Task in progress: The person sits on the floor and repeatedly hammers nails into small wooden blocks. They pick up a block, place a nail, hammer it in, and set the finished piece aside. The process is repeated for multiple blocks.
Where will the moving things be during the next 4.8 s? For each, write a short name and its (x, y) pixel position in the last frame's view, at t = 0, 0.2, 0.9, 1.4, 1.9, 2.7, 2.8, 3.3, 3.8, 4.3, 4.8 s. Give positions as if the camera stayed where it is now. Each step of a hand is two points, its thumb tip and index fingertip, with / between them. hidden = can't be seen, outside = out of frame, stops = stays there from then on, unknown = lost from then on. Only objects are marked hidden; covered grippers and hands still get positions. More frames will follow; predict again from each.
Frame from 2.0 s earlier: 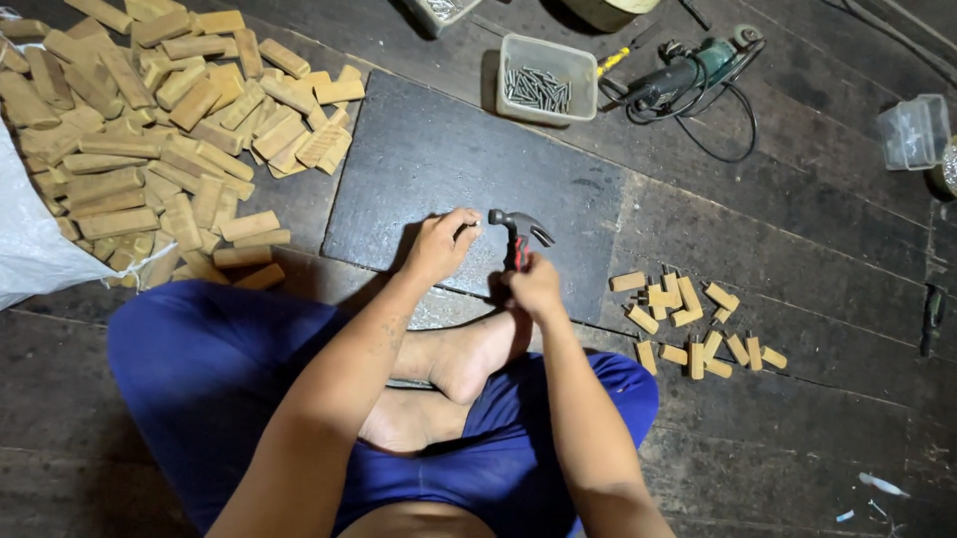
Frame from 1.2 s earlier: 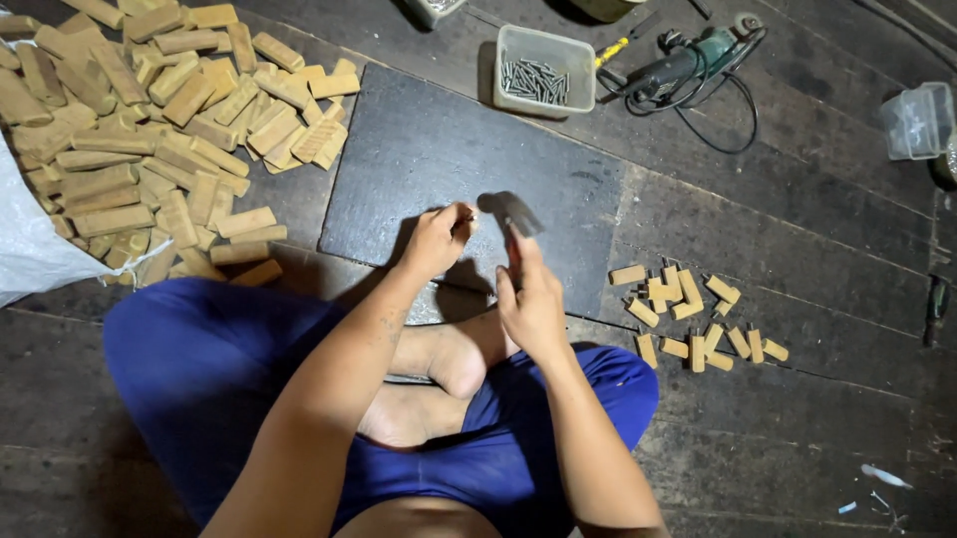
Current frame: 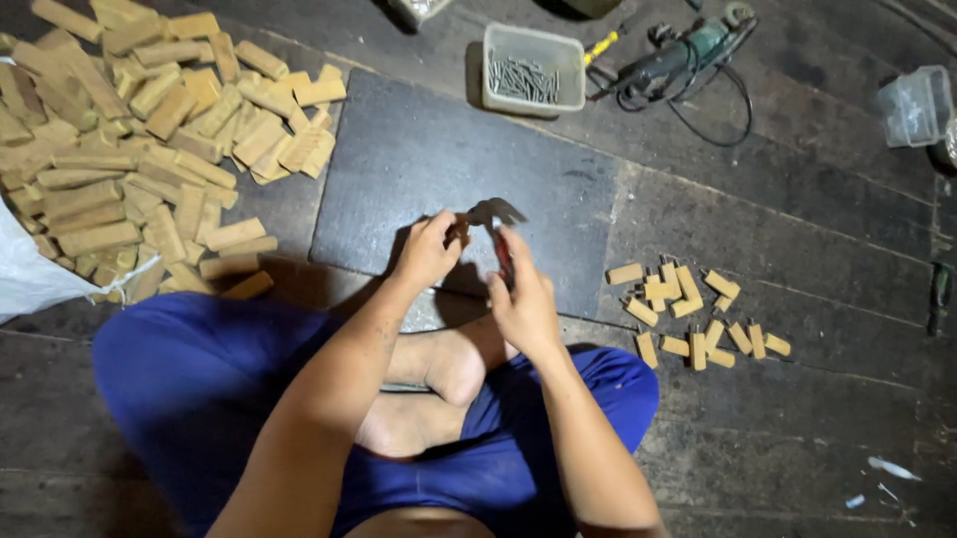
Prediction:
claw hammer with red and black handle: (498, 239) (525, 227) (533, 225) (491, 232) (518, 215) (488, 259) stops
small wooden block: (456, 235) (460, 226) (460, 228) (454, 224) (456, 217) (463, 251) (483, 256) (657, 302) (659, 313) (661, 324) (663, 335)
small wooden block: hidden hidden hidden hidden hidden hidden hidden (279, 113) (373, 162) (404, 203) (452, 235)
steel nail: (465, 214) (465, 216) (466, 222) (464, 216) (463, 210) (448, 228) hidden hidden hidden hidden hidden
steel nail: hidden hidden hidden hidden hidden hidden hidden hidden hidden (525, 58) (481, 219)
left hand: (461, 236)/(461, 218) (463, 236)/(461, 219) (463, 233)/(457, 217) (459, 235)/(456, 220) (464, 227)/(461, 217) (468, 234)/(452, 217) (498, 253)/(485, 240) (315, 139)/(302, 113) (390, 169)/(380, 153) (421, 207)/(416, 179) (463, 248)/(461, 212)
right hand: (493, 265)/(505, 213) (504, 268)/(524, 221) (510, 264)/(528, 223) (490, 272)/(500, 226) (505, 261)/(521, 212) (467, 284)/(501, 232) (479, 279)/(496, 231) (644, 286)/(678, 264) (523, 69)/(520, 51) (531, 67)/(536, 44) (482, 219)/(488, 206)

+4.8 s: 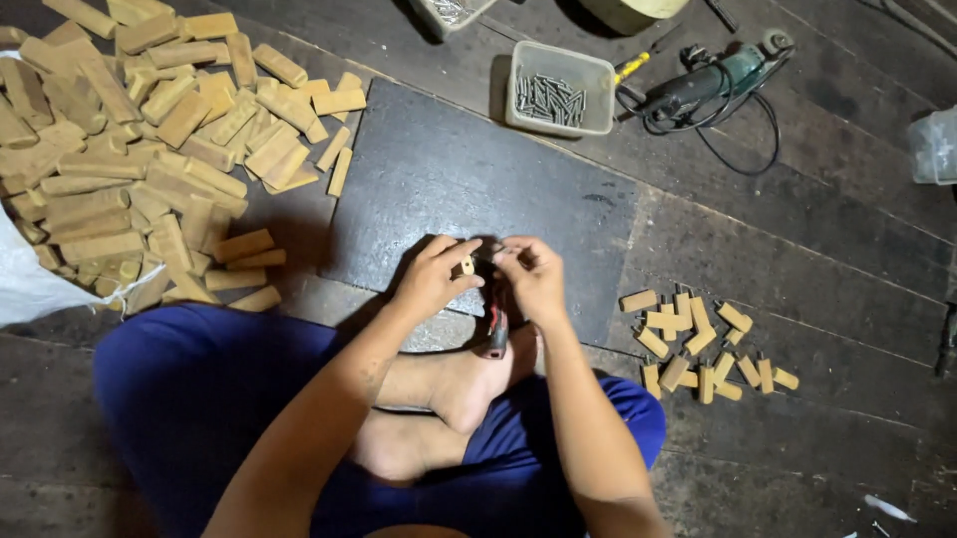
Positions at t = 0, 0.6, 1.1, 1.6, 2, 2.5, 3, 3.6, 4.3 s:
claw hammer with red and black handle: (498, 303) (498, 303) (498, 300) (497, 297) (497, 295) (531, 285) (519, 300) stops
steel nail: (498, 253) (476, 269) (473, 268) (471, 267) (469, 268) (473, 274) (469, 264) (468, 272) hidden
left hand: (477, 280)/(478, 244) (474, 282)/(481, 261) (462, 275)/(462, 271) (462, 280)/(471, 262) (469, 272)/(470, 264) (473, 274)/(472, 266) (470, 274)/(472, 264) (471, 282)/(469, 267) (471, 281)/(466, 256)
right hand: (499, 254)/(506, 240) (479, 267)/(485, 261) (473, 271)/(471, 274) (464, 274)/(477, 276) (475, 313)/(503, 282) (507, 315)/(535, 276) (497, 337)/(523, 293) (498, 340)/(524, 304) (493, 344)/(511, 318)

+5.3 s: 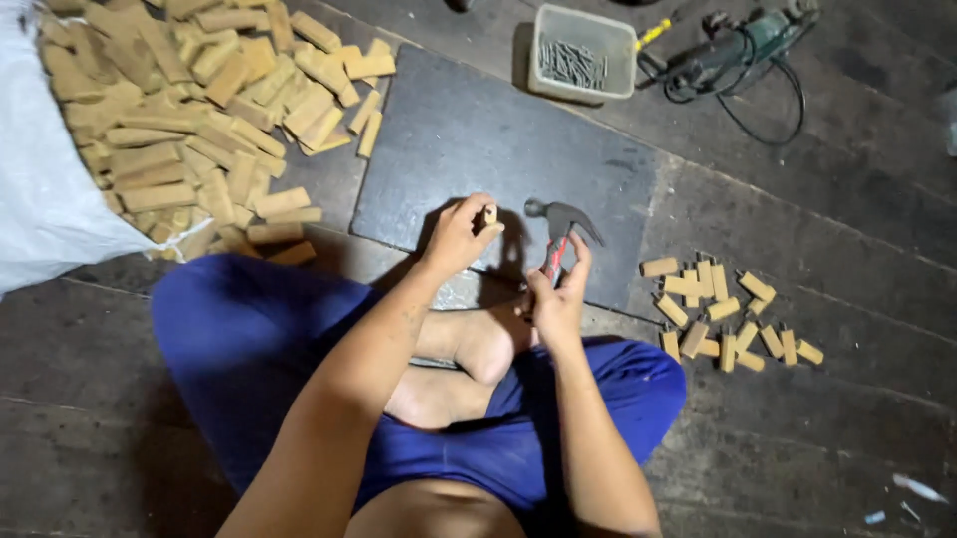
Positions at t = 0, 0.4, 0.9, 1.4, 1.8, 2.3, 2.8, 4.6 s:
claw hammer with red and black handle: (558, 242) (532, 252) stops
small wooden block: (487, 217) (530, 246) (724, 300) hidden hidden hidden hidden hidden
small wooden block: (369, 133) (369, 133) (369, 133) (367, 130) (420, 146) (454, 183) (479, 208) (495, 213)
steel nail: (490, 212) (526, 229) hidden hidden hidden hidden hidden hidden
steel nail: hidden hidden hidden hidden hidden (572, 95) (499, 199) hidden
left hand: (495, 229)/(491, 199) (540, 239)/(531, 219) (378, 162)/(361, 136) (367, 144)/(358, 136) (421, 154)/(427, 141) (470, 191)/(466, 166) (483, 222)/(482, 198) (240, 268)/(223, 252)
right hand: (534, 271)/(573, 237) (508, 271)/(542, 225) (708, 298)/(750, 280) (581, 81)/(586, 63) (565, 66)/(564, 56) (573, 84)/(575, 77) (495, 203)/(500, 193) (492, 208)/(495, 200)

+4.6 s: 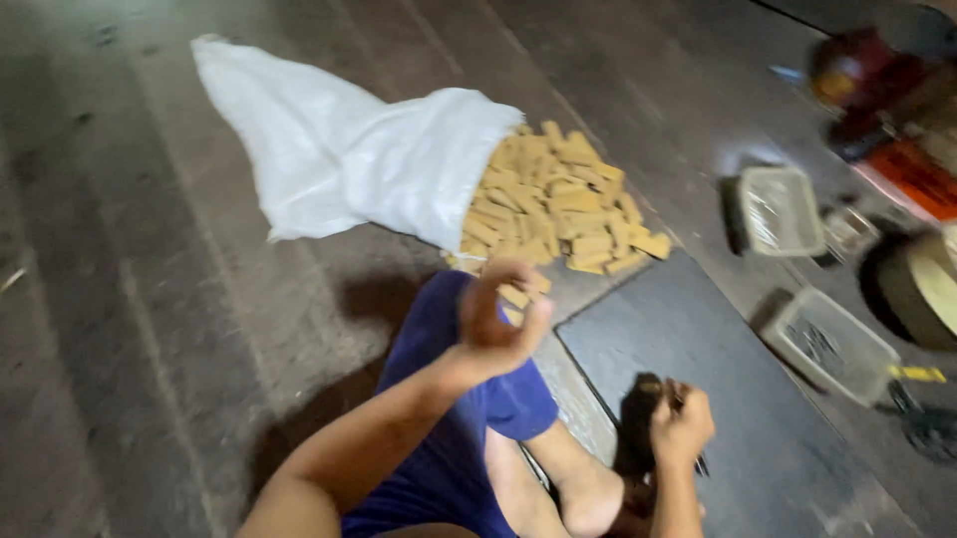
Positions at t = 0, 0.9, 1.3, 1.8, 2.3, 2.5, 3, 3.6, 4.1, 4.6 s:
claw hammer with red and black handle: (703, 446) (703, 446) (703, 446) (672, 447) (707, 417) (713, 420) (718, 426) (701, 418) (721, 424) (693, 406)
small wooden block: (671, 398) (652, 381) (657, 385) (660, 386) (659, 382) (664, 382) (663, 387) (654, 393) stops
left hand: (536, 300)/(531, 286) (665, 390)/(671, 383) (666, 388)/(667, 384) (671, 389)/(668, 387) (667, 391)/(671, 387) (668, 389)/(670, 387) (661, 395)/(670, 385) (662, 397)/(671, 385) (663, 402)/(670, 373) (664, 400)/(665, 381)
right hand: (671, 392)/(678, 388) (671, 386)/(677, 396) (675, 389)/(678, 391) (646, 461)/(661, 466) (679, 443)/(716, 412) (679, 442)/(711, 414) (689, 450)/(726, 417) (678, 447)/(704, 414) (690, 443)/(715, 418) (677, 442)/(700, 404)

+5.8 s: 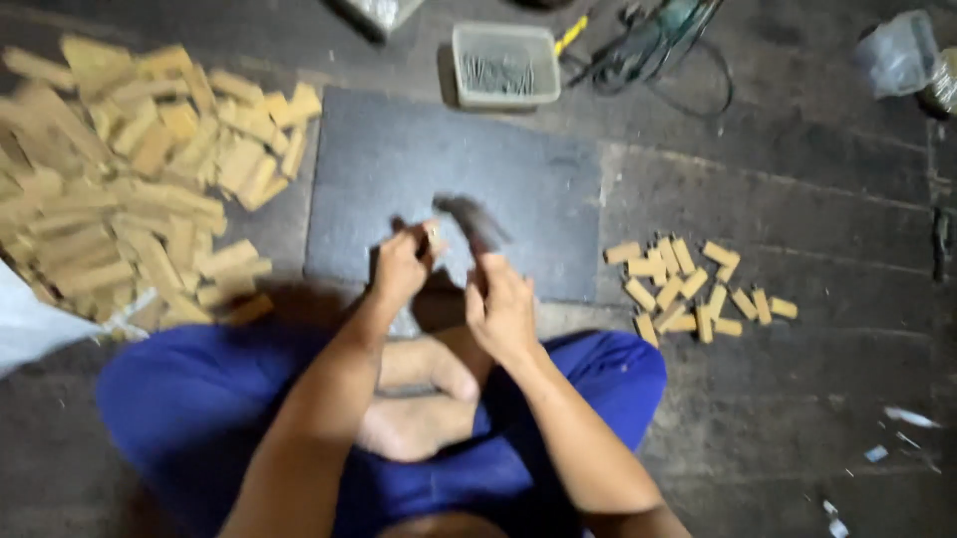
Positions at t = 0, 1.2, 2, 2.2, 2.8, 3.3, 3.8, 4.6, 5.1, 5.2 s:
small wooden block: (431, 239) (684, 292) hidden hidden hidden hidden hidden hidden hidden hidden
small wooden block: (226, 260) (234, 253) (329, 247) (375, 233) (410, 223) (437, 228) (416, 218) (409, 221) stops
steel nail: hidden hidden hidden hidden (529, 189) (469, 231) (452, 205) (419, 208) stops
left hand: (441, 245)/(431, 228) (237, 266)/(231, 233) (354, 251)/(354, 240) (395, 249)/(391, 224) (426, 237)/(412, 205) (442, 241)/(426, 229) (432, 237)/(430, 206) (416, 232)/(421, 206) stops
right hand: (470, 283)/(465, 254) (667, 297)/(698, 281) (477, 79)/(484, 60) (482, 66)/(493, 65) (528, 182)/(523, 171) (471, 235)/(484, 224) (455, 212)/(465, 196) (421, 213)/(428, 211) (419, 224)/(423, 226) (418, 223)/(423, 225)

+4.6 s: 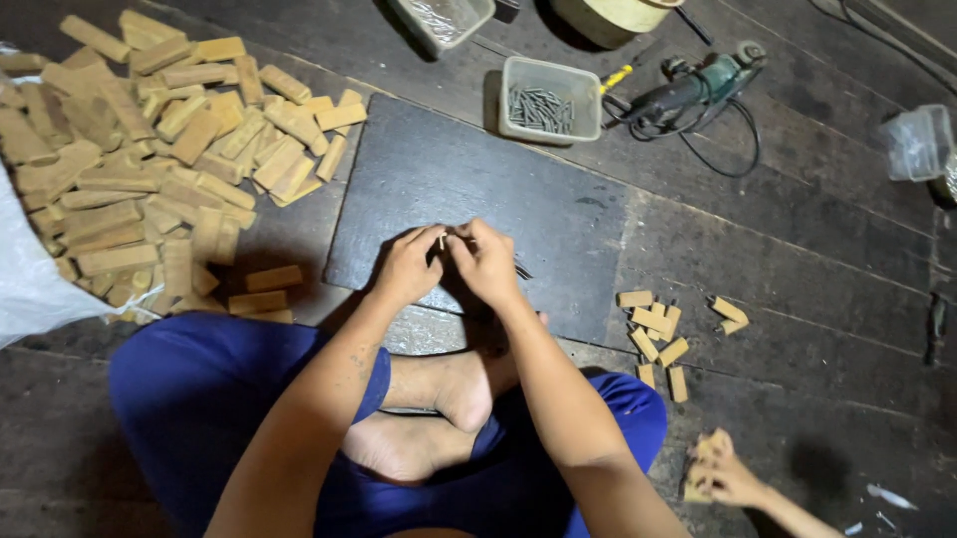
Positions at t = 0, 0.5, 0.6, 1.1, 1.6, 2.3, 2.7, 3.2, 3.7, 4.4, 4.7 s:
claw hammer with red and black handle: (513, 272) (513, 272) (513, 272) (498, 288) (509, 253) (499, 265) (478, 271) (471, 269) (485, 253) (485, 286) (485, 286)
small wooden block: (440, 245) (437, 249) (438, 248) (446, 246) (447, 251) (443, 247) (442, 259) (442, 256) (440, 241) (484, 278) (678, 339)
steel nail: (450, 233) (451, 236) (452, 236) (453, 239) (454, 243) (451, 236) (449, 243) (447, 251) (445, 236) (487, 262) hidden
left hand: (441, 254)/(450, 230) (443, 255)/(448, 230) (442, 253)/(450, 228) (453, 245)/(456, 241) (454, 246)/(455, 244) (453, 259)/(452, 235) (449, 256)/(446, 241) (452, 256)/(450, 240) (447, 257)/(448, 241) (495, 273)/(491, 261) (303, 285)/(296, 277)
right hand: (451, 238)/(458, 237) (447, 248)/(451, 251) (447, 248)/(451, 250) (478, 313)/(513, 297) (485, 294)/(509, 256) (492, 298)/(503, 246) (469, 298)/(479, 255) (471, 300)/(476, 278) (475, 300)/(483, 295) (489, 291)/(495, 255) (671, 343)/(674, 323)

